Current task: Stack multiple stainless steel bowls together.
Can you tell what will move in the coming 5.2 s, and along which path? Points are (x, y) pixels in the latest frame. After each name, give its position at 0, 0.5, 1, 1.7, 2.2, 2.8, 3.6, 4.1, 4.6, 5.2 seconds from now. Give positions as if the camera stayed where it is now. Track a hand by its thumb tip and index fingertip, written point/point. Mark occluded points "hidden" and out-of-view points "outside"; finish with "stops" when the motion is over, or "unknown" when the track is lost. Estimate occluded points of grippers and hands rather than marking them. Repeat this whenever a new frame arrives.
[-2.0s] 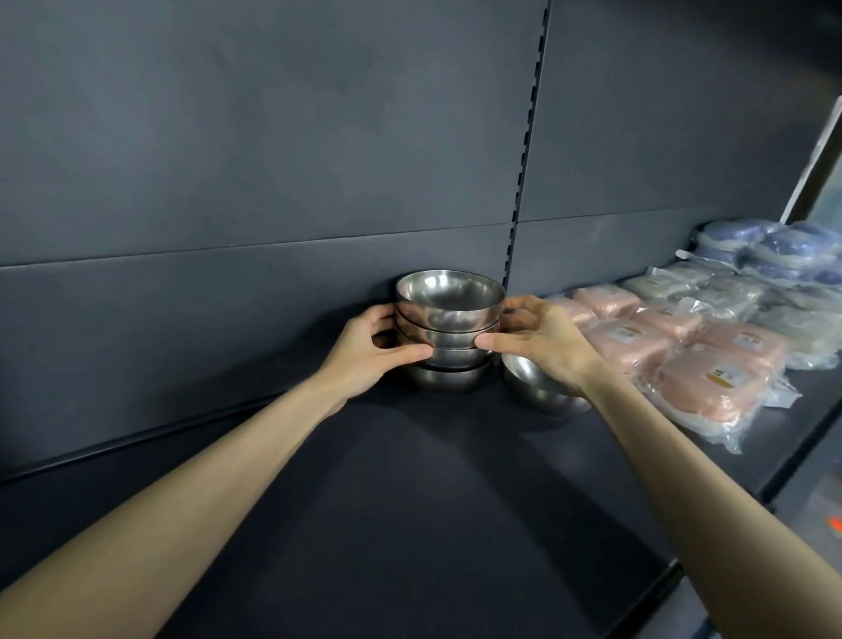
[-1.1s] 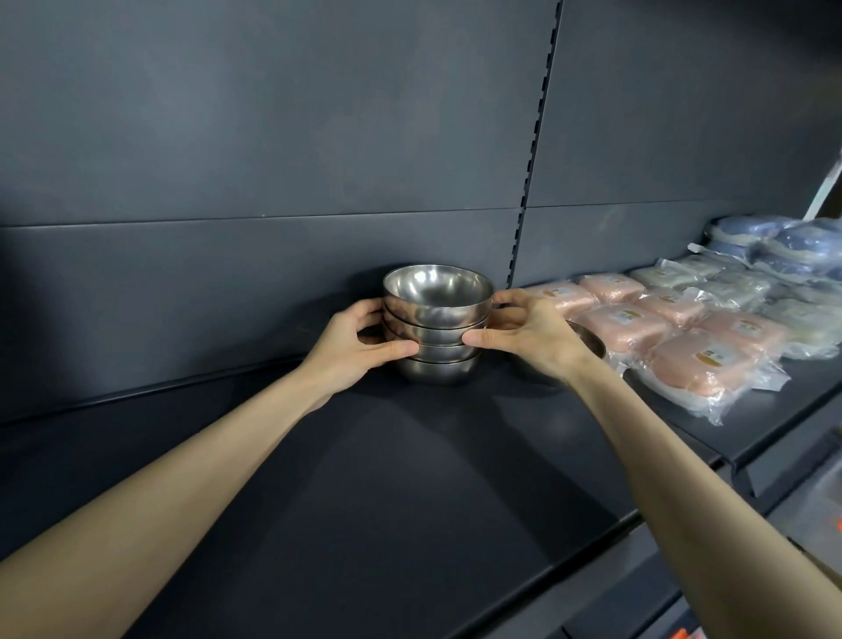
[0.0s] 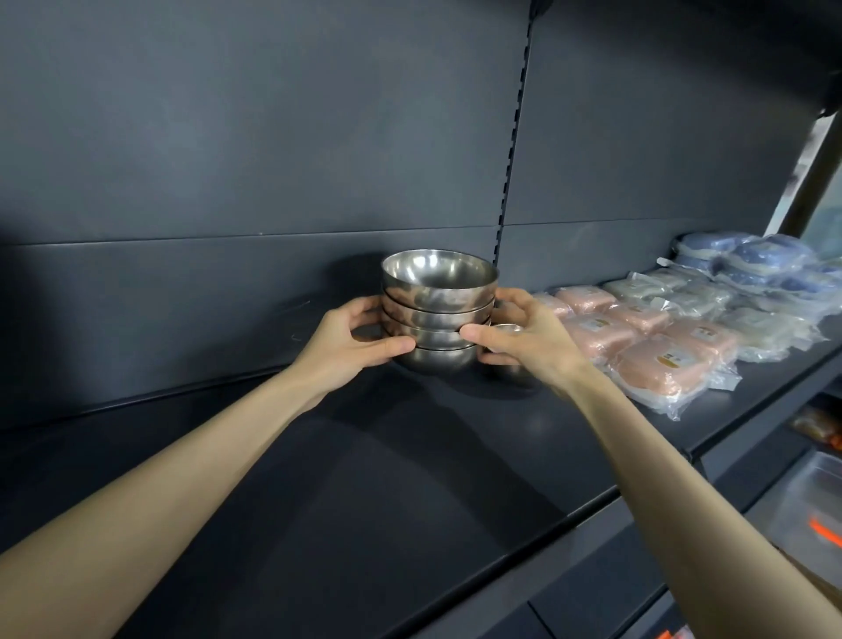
short stack of small steel bowls: (438, 310) (532, 297) (530, 317) (471, 324) (358, 350) (293, 380) (312, 371) stops
single small steel bowl: (510, 361) (510, 361) (510, 361) (469, 383) (361, 438) (305, 476) (317, 439) stops
left hand: (411, 344)/(400, 301) (519, 322)/(502, 287) (510, 339)/(501, 306) (448, 349)/(436, 309) (325, 405)/(309, 351) (253, 465)/(225, 400) unknown
right hand: (462, 329)/(476, 296) (563, 311)/(573, 282) (558, 335)/(569, 307) (494, 343)/(509, 311) (387, 384)/(406, 336) (325, 430)/(343, 362) outside/(26, 243) unknown

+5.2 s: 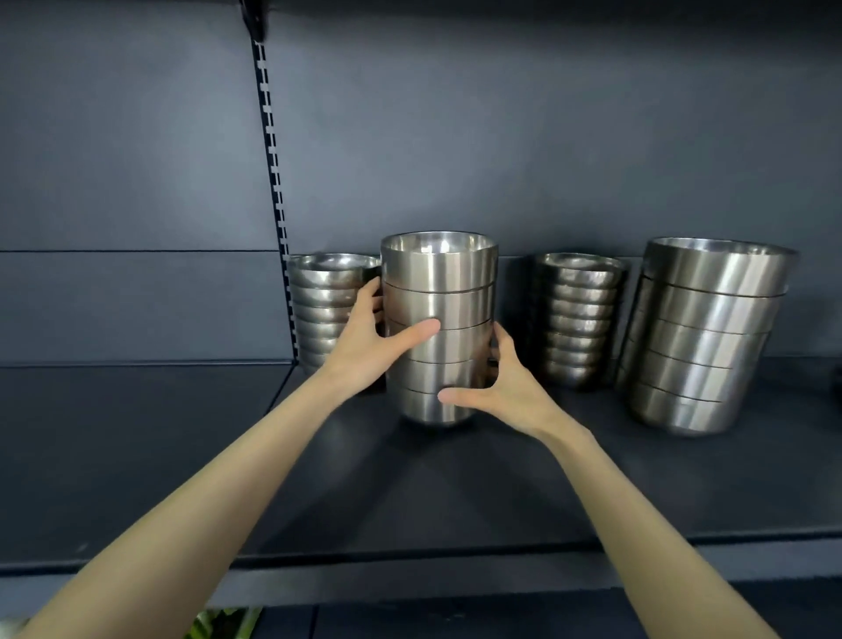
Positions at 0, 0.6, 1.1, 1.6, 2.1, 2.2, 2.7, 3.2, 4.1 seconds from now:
tall stack of large steel bowls: (438, 328) (439, 328) (404, 336) outside outside outside outside outside outside
left hand: (437, 324)/(388, 273) (437, 326)/(397, 272) (390, 334)/(351, 268) outside outside outside outside outside outside
right hand: (437, 398)/(490, 317) (433, 398)/(468, 340) (401, 426)/(439, 347) outside/(38, 455) outside outside outside outside outside

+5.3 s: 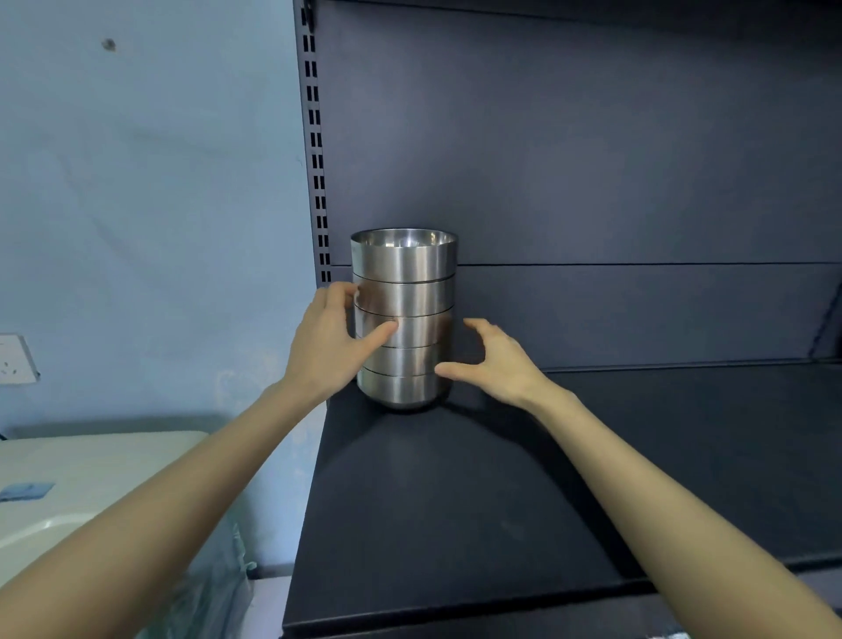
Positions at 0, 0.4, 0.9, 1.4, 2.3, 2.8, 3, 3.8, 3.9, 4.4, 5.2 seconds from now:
left hand: (394, 322)/(359, 290) (537, 311)/(524, 255) outside outside outside outside outside outside outside outside outside
right hand: (436, 366)/(462, 318) (633, 323)/(647, 259) outside outside outside outside outside outside outside outside outside

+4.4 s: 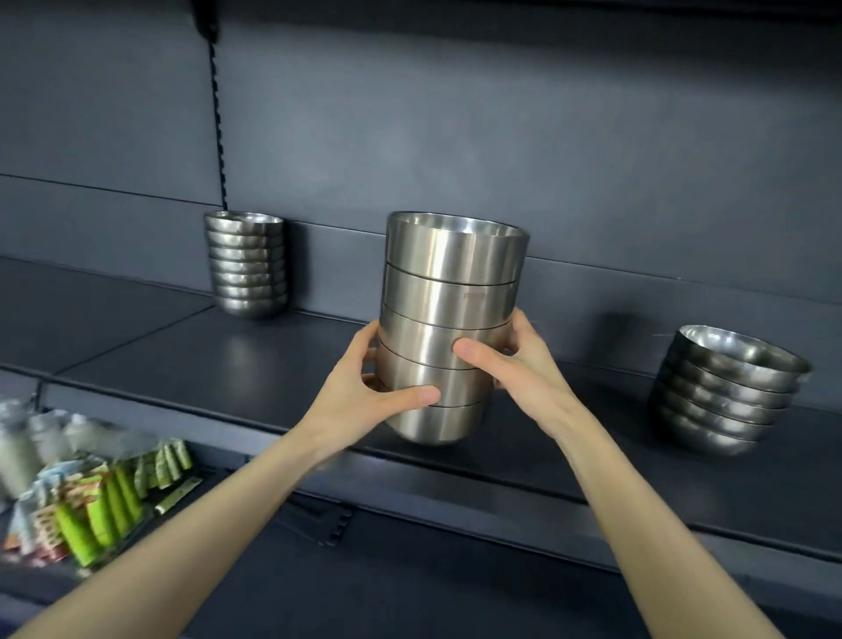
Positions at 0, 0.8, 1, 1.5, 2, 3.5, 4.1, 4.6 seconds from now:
tall stack of large steel bowls: (447, 328) outside outside outside outside outside outside outside
left hand: (436, 395)/(399, 318) outside outside outside outside outside outside outside
right hand: (457, 348)/(471, 304) outside outside outside outside outside outside outside

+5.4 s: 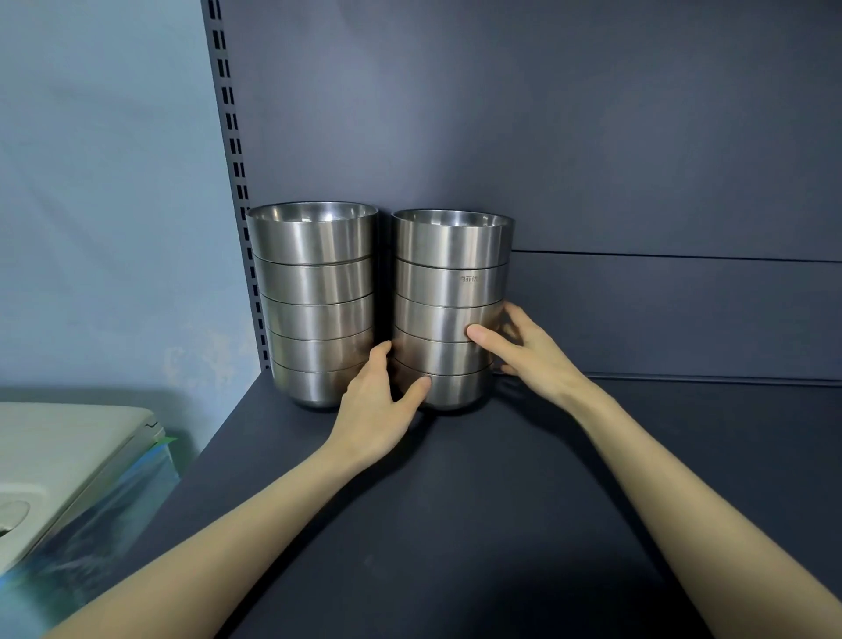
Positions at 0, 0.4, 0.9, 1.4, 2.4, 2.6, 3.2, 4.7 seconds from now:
left hand: (426, 376)/(388, 336) (449, 394)/(437, 352) outside outside outside outside outside outside
right hand: (467, 327)/(482, 293) (528, 367)/(542, 312) outside outside outside outside outside outside

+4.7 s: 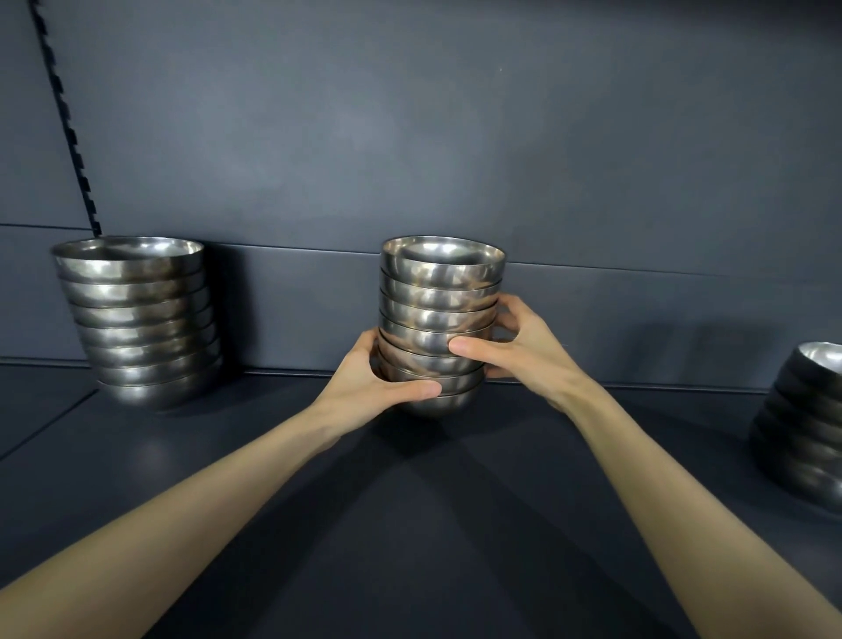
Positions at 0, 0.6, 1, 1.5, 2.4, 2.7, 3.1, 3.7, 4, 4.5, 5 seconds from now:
stack of seven small steel bowls: (438, 325) (274, 408) outside outside outside outside outside outside outside outside outside
left hand: (439, 389)/(405, 337) (265, 549)/(228, 430) outside outside outside outside outside outside outside outside outside
right hand: (453, 342)/(469, 296) (276, 461)/(326, 354) outside unknown

